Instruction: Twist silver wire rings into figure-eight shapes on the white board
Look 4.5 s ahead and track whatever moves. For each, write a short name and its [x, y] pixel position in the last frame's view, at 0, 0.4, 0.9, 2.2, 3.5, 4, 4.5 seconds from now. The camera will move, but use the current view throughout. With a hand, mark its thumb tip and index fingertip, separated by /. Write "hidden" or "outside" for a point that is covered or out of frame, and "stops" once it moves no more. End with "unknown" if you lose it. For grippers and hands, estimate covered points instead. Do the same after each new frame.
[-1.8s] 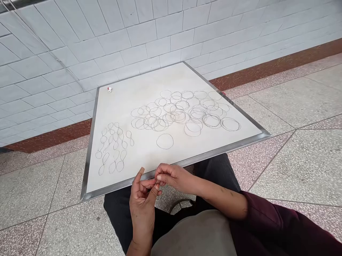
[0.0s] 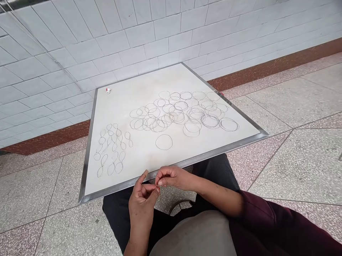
left hand: [158, 186]/[147, 172] [161, 189]/[149, 171] [160, 187]/[145, 172] [159, 187]/[147, 177] [154, 188]/[143, 179] [155, 186]/[144, 177] [157, 187]/[145, 178]
right hand: [157, 184]/[156, 185] [160, 181]/[152, 180] [157, 176]/[155, 178] [156, 178]/[159, 179] [157, 202]/[153, 188] [159, 192]/[151, 187] [158, 195]/[154, 187]

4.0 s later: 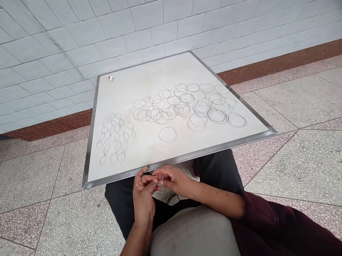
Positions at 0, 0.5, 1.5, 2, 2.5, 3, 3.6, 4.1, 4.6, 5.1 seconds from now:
silver wire figure-eight: [159, 179] [160, 181] [154, 171] [140, 158] [132, 153] [132, 152] [133, 150] stops
left hand: [157, 177]/[147, 168] [159, 177]/[148, 169] [152, 175]/[144, 165] [136, 161]/[130, 155] [128, 159]/[121, 152] [132, 161]/[123, 153] [129, 159]/[122, 151] [129, 158]/[123, 152] [126, 170]/[122, 163] [148, 187]/[152, 180]
right hand: [161, 183]/[153, 178] [160, 185]/[156, 177] [156, 179]/[155, 172] [142, 164]/[142, 158] [136, 155]/[135, 153] [136, 157]/[135, 152] [135, 153]/[133, 150] [134, 151]/[132, 148] [140, 142]/[134, 143] [175, 139]/[172, 139]

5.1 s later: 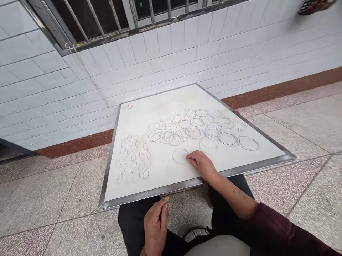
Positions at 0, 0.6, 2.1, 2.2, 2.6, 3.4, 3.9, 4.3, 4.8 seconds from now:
silver wire figure-eight: [147, 169] [147, 169] [147, 169] [147, 169] [148, 171] [147, 173] [147, 177] stops
left hand: [166, 208]/[170, 200] [162, 216]/[164, 208] [145, 170]/[140, 159] [145, 170]/[138, 160] [148, 170]/[139, 164] [152, 174]/[145, 166] [149, 173]/[140, 166] stops
right hand: [190, 159]/[187, 160] [189, 159]/[187, 158] [153, 163]/[150, 168] [153, 163]/[150, 167] [154, 169]/[149, 171] [152, 172]/[149, 174] [150, 184]/[153, 180] [154, 181]/[153, 180] [151, 177]/[152, 184]

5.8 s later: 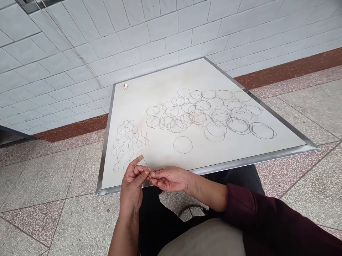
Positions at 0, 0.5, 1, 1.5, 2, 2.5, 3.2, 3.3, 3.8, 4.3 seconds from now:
silver wire figure-eight: [146, 170] [147, 171] [148, 172] [150, 175] [149, 172] [148, 168] [148, 161] [148, 161] [147, 159] [145, 158]
left hand: [149, 168]/[142, 156] [149, 169]/[143, 157] [150, 170]/[142, 157] [150, 170]/[143, 159] [149, 170]/[140, 159] [149, 167]/[136, 158] [148, 171]/[142, 159] [148, 172]/[142, 159] [148, 170]/[140, 158] [143, 167]/[135, 156]
right hand: [149, 175]/[149, 176] [149, 176]/[149, 176] [149, 178]/[153, 177] [151, 179]/[154, 177] [149, 176]/[154, 177] [151, 172]/[153, 174] [150, 165]/[152, 167] [150, 164]/[152, 166] [149, 160]/[150, 163] [151, 160]/[151, 162]

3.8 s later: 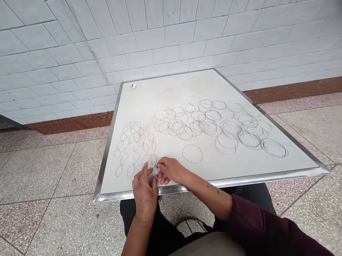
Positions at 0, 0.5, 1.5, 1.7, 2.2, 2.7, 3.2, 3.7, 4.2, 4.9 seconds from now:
silver wire ring: [192, 154] [192, 154] [192, 154] [196, 156] [195, 160] [194, 164] [201, 175] [204, 193] [207, 200] [211, 207]
left hand: [156, 176]/[148, 163] [150, 173]/[142, 160] [190, 187]/[191, 178] [185, 174]/[179, 164] [189, 164]/[182, 151] [188, 165]/[182, 152] [197, 177]/[190, 169] [198, 193]/[194, 187] [207, 204]/[204, 198] [214, 211]/[213, 210]
right hand: [157, 166]/[157, 169] [159, 166]/[158, 168] [200, 147]/[201, 146] [201, 147]/[199, 147] [199, 150]/[198, 149] [200, 155]/[197, 153] [214, 169]/[207, 165] [212, 189]/[209, 190] [216, 197]/[208, 195] [218, 205]/[208, 200]

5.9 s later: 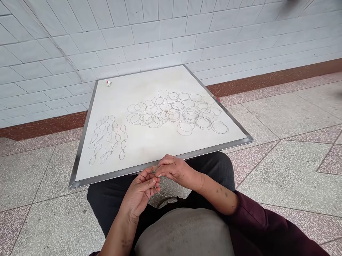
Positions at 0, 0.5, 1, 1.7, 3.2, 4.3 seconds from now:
silver wire ring: [158, 180] [158, 179] [162, 183] [158, 176] [158, 186] [150, 177]
left hand: [158, 178]/[157, 169] [159, 179]/[156, 167] [159, 180]/[158, 169] [157, 179]/[154, 171] [160, 183]/[159, 175] [142, 180]/[136, 167]
right hand: [160, 176]/[155, 177] [159, 176]/[156, 171] [160, 174]/[156, 175] [159, 168]/[157, 169] [159, 180]/[157, 183] [157, 167]/[158, 169]

